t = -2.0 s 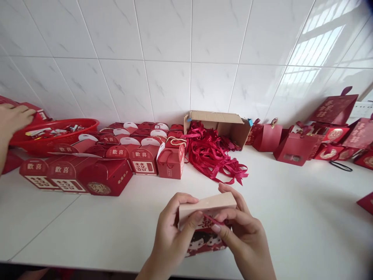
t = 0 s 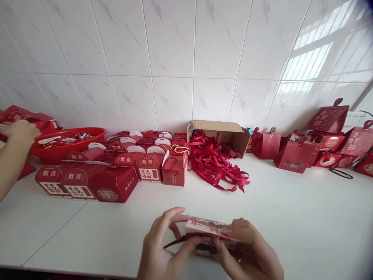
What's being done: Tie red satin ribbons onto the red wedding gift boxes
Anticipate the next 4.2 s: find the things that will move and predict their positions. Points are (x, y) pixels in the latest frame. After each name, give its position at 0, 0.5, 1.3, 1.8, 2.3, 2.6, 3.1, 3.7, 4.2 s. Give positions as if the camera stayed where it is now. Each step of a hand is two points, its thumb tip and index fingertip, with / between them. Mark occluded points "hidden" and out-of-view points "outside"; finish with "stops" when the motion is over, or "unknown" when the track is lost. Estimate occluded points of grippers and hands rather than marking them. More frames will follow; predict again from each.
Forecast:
red and cream cartoon couple gift box: (211, 237) (210, 239) (214, 244) (216, 245) (217, 242) (213, 239) (211, 240) (213, 239) (215, 240)
dark red handle strap with gold stud: (189, 236) (185, 242) (197, 237) (199, 260) (199, 260) (200, 264) (204, 260) (200, 245) (209, 250)
right hand: (222, 240)/(227, 239) (222, 251)/(229, 255) (225, 255)/(230, 259) (227, 264)/(228, 266) (228, 260)/(227, 263) (228, 258)/(227, 260) (224, 257)/(219, 261) (220, 249)/(218, 251) (224, 251)/(218, 256)

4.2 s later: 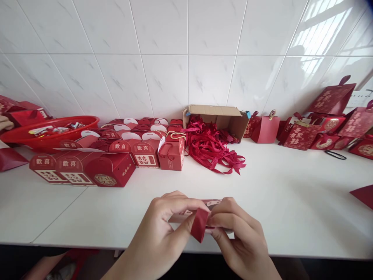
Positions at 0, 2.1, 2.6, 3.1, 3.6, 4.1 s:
red and cream cartoon couple gift box: (205, 215) hidden (194, 230) (239, 207) (288, 148) (288, 148)
dark red handle strap with gold stud: (199, 224) hidden (197, 215) (246, 184) (299, 136) (299, 136)
red and cream cartoon couple gift box: hidden (122, 165) (122, 165) (122, 165) (128, 165) (154, 186)

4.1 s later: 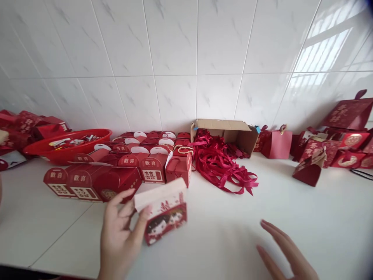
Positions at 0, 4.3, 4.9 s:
red and cream cartoon couple gift box: (163, 212) (260, 158) (260, 158)
square red gift box with rounded flaps: hidden (172, 221) (205, 240)
left hand: (153, 205)/(134, 192) (156, 235)/(170, 211) (193, 239)/(205, 207)

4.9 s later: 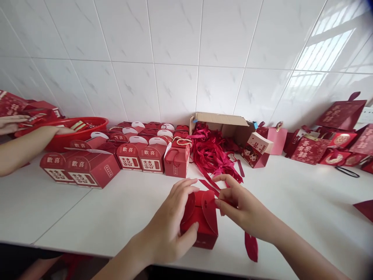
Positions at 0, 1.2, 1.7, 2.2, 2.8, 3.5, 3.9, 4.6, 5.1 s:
red satin ribbon: (249, 240) (228, 235) (232, 197) (217, 211) (204, 222) (212, 224) (185, 197) (204, 200) (203, 199)
left hand: (189, 220)/(202, 192) (197, 188)/(202, 192) (184, 207)/(186, 193) (185, 199)/(183, 194) (174, 196)/(167, 192) (180, 190)/(178, 197) (152, 216)/(151, 219) (185, 192)/(181, 203) (184, 191)/(171, 205)
right hand: (216, 200)/(212, 185) (204, 194)/(201, 197) (254, 177)/(248, 182) unknown

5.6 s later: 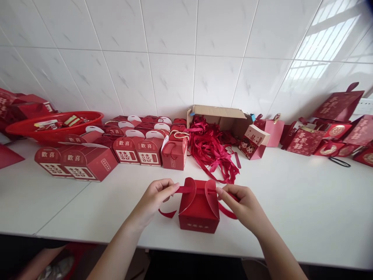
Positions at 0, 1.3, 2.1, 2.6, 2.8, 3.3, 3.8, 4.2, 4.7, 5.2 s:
left hand: (181, 184)/(167, 196) (173, 186)/(161, 196) (156, 199)/(154, 192) (178, 212)/(184, 203) (176, 206)/(178, 193) (153, 197)/(158, 186) (148, 189)/(151, 177) (140, 181)/(145, 175) (148, 156)/(152, 157) (179, 127)/(186, 123)
right hand: (217, 188)/(222, 205) (217, 192)/(232, 203) (241, 196)/(240, 194) (222, 210)/(213, 205) (221, 203)/(213, 198) (234, 196)/(231, 201) (243, 189)/(244, 190) (245, 180)/(247, 183) (254, 155)/(250, 163) (232, 134)/(229, 152)

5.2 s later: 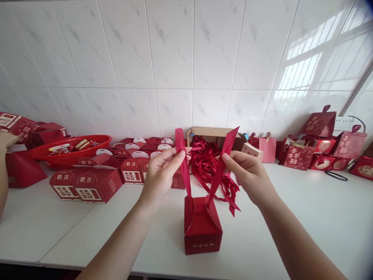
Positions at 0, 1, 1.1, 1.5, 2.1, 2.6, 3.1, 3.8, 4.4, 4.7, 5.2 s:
red satin ribbon: (200, 202) (200, 200) (198, 202) (198, 201) (195, 170) (198, 165) (197, 197) (197, 204) (199, 208) (201, 208) (202, 206)
left hand: (184, 152)/(189, 148) (187, 153)/(192, 152) (188, 152)/(193, 152) (199, 152)/(200, 164) (196, 160)/(198, 153) (191, 155)/(192, 142) (153, 184)/(150, 174) (182, 196)/(181, 195) (192, 205)/(181, 213) (194, 205)/(183, 213) (193, 203)/(182, 210)
right hand: (223, 156)/(224, 170) (221, 145)/(217, 153) (219, 145)/(214, 154) (207, 151)/(206, 156) (206, 165)/(195, 169) (215, 164)/(204, 159) (248, 191)/(245, 198) (225, 193)/(220, 186) (212, 199)/(222, 217) (216, 202)/(227, 220) (218, 202)/(230, 217)

